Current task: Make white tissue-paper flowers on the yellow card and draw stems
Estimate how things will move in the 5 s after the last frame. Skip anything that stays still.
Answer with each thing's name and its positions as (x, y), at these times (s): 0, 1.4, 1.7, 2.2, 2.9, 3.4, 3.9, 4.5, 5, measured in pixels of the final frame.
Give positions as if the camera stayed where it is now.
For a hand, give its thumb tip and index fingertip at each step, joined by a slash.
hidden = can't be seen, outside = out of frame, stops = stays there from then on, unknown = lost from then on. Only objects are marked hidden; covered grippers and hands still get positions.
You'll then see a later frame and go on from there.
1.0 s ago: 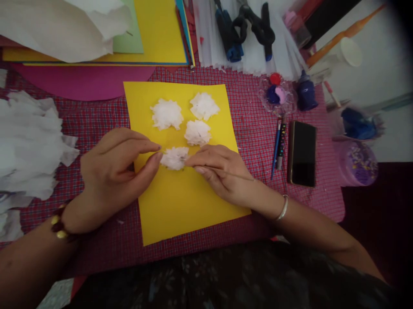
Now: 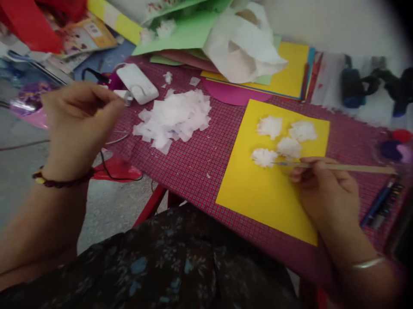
flat pointed wooden stick: (336, 167) (321, 171) (310, 169) (341, 170) (335, 173) (334, 172) (345, 170) (327, 176) (326, 176)
small stack of white tissue squares: hidden (266, 165) (274, 181) stops
white tissue-paper piece: hidden (283, 161) (283, 162) (263, 122) (255, 130) (252, 131) (252, 132) (252, 132) (264, 156)
left hand: (126, 105)/(128, 105) (272, 156)/(264, 160) (286, 153)/(275, 159) (268, 122)/(258, 116) (257, 129)/(250, 126) (254, 132)/(247, 128) (253, 132)/(245, 129) (253, 133)/(246, 130) (246, 157)/(256, 158)
right hand: (308, 163)/(305, 163) (301, 164)/(296, 160) (284, 160)/(289, 163) (321, 162)/(293, 159) (306, 169)/(295, 163) (304, 168)/(292, 161) (306, 165)/(298, 157) (294, 171)/(282, 166) (296, 169)/(281, 163)

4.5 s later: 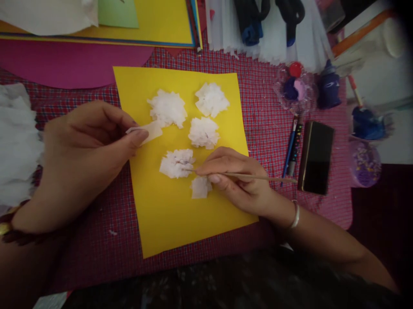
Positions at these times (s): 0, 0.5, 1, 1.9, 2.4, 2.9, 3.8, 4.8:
flat pointed wooden stick: (240, 175) (240, 175) (238, 175) (238, 175) (226, 176) (224, 168) (253, 144) (242, 157)
white tissue-paper piece: (146, 132) (177, 161) (167, 142) (182, 168) hidden hidden hidden hidden
left hand: (148, 134)/(135, 133) (154, 176)/(167, 173) (119, 185)/(122, 171) (176, 173)/(178, 178) (175, 167)/(179, 158) (177, 156)/(176, 159) (188, 171)/(187, 142) (164, 172)/(171, 164)
right hand: (207, 182)/(192, 182) (208, 180)/(190, 178) (207, 179)/(190, 176) (203, 179)/(187, 173) (195, 178)/(181, 172) (198, 176)/(184, 168) (255, 135)/(226, 141) (226, 162)/(209, 171)

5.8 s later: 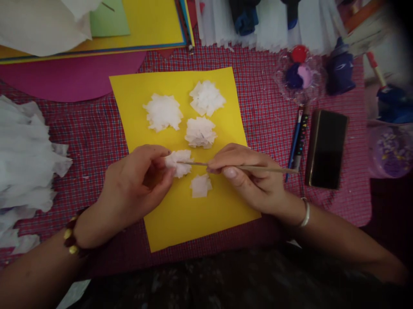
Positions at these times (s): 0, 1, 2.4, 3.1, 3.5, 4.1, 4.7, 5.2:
flat pointed wooden stick: (237, 167) (191, 145) (211, 125) (255, 120) (233, 132) (235, 144) (236, 142) (237, 141)
left hand: (168, 167)/(171, 160) (168, 168)/(170, 166) (169, 168)/(174, 172) (173, 169)/(175, 171) (171, 171)/(175, 174) (170, 167)/(175, 164) (170, 168)/(174, 167) (180, 195)/(182, 196)
right hand: (219, 173)/(204, 177) (167, 155)/(175, 161) (188, 122)/(191, 134) (225, 115)/(223, 130) (208, 136)/(200, 141) (210, 153)/(199, 156) (214, 150)/(197, 152) (211, 151)/(200, 154)

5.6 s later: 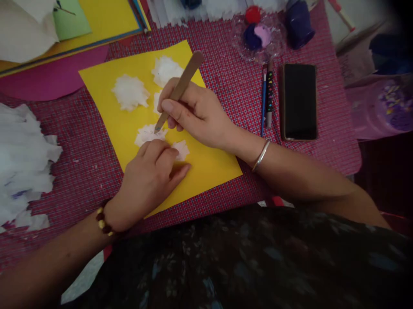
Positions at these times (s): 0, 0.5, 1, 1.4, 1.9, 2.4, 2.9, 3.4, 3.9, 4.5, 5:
flat pointed wooden stick: (179, 91) (175, 92) (179, 96) (177, 127) (157, 134) (181, 128) (190, 103) (190, 108) (195, 108) (198, 94) (194, 121)
white tissue-paper piece: hidden (157, 148) (150, 167) (101, 108) (138, 132) (138, 131) (130, 127) (149, 143) (152, 144) (158, 144) (133, 121)
left hand: (187, 165)/(179, 157) (158, 150)/(158, 158) (158, 174)/(152, 169) (95, 107)/(97, 112) (132, 133)/(135, 137) (130, 133)/(133, 136) (127, 131)/(124, 131) (144, 147)/(146, 151) (146, 149)/(147, 150) (150, 157)/(152, 159) (124, 136)/(137, 133)
right hand: (154, 96)/(157, 109) (153, 100)/(160, 112) (157, 105)/(163, 116) (161, 133)/(157, 137) (159, 144)/(158, 146) (159, 134)/(153, 140) (167, 120)/(160, 130) (164, 123)/(159, 132) (168, 123)/(160, 126) (167, 112)/(162, 121) (165, 131)/(160, 136)

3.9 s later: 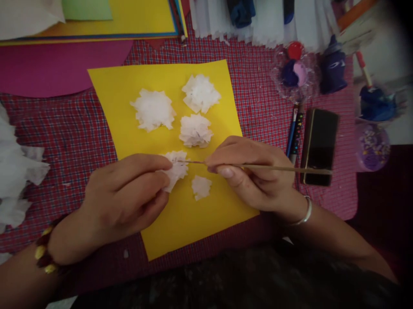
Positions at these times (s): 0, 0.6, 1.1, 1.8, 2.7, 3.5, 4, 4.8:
flat pointed wooden stick: (253, 167) (267, 158) (243, 175) (250, 170) (246, 148) (287, 161) (276, 155) (249, 173)
white tissue-paper piece: (173, 176) (177, 173) (155, 147) (176, 163) hidden hidden hidden hidden
left hand: (166, 181)/(167, 185) (166, 188)/(169, 194) (141, 164)/(157, 162) (165, 172)/(173, 172) (170, 166)/(173, 156) (149, 162)/(152, 161) (208, 230)/(216, 220) (167, 174)/(169, 165)
right hand: (214, 174)/(198, 170) (223, 169)/(202, 166) (208, 183)/(191, 178) (214, 178)/(194, 173) (203, 156)/(198, 168) (276, 159)/(243, 155) (259, 153)/(237, 154) (238, 182)/(212, 177)

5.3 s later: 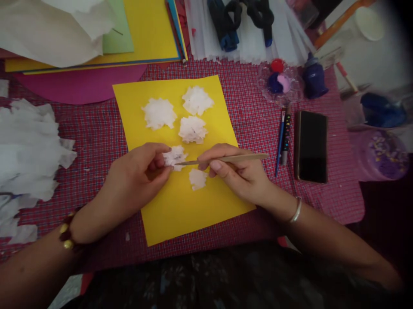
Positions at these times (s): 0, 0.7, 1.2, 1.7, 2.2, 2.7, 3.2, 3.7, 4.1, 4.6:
flat pointed wooden stick: (223, 160) (227, 156) (235, 150) (234, 149) (239, 148) (236, 161) (213, 182) (216, 175) (217, 173) (222, 179)
left hand: (166, 166)/(170, 155) (172, 167)/(164, 151) (153, 156)/(151, 149) (162, 158)/(163, 150) (142, 144)/(141, 148) (154, 162)/(147, 170) (157, 160)/(160, 168) (155, 151)/(152, 155) (165, 161)/(159, 161) (154, 158)/(153, 159)
right hand: (207, 166)/(195, 169) (213, 160)/(201, 158) (222, 154)/(207, 150) (220, 151)/(206, 150) (242, 147)/(224, 143) (225, 158)/(215, 162) (210, 185)/(199, 190) (209, 178)/(199, 181) (205, 176)/(195, 178) (212, 181)/(206, 190)

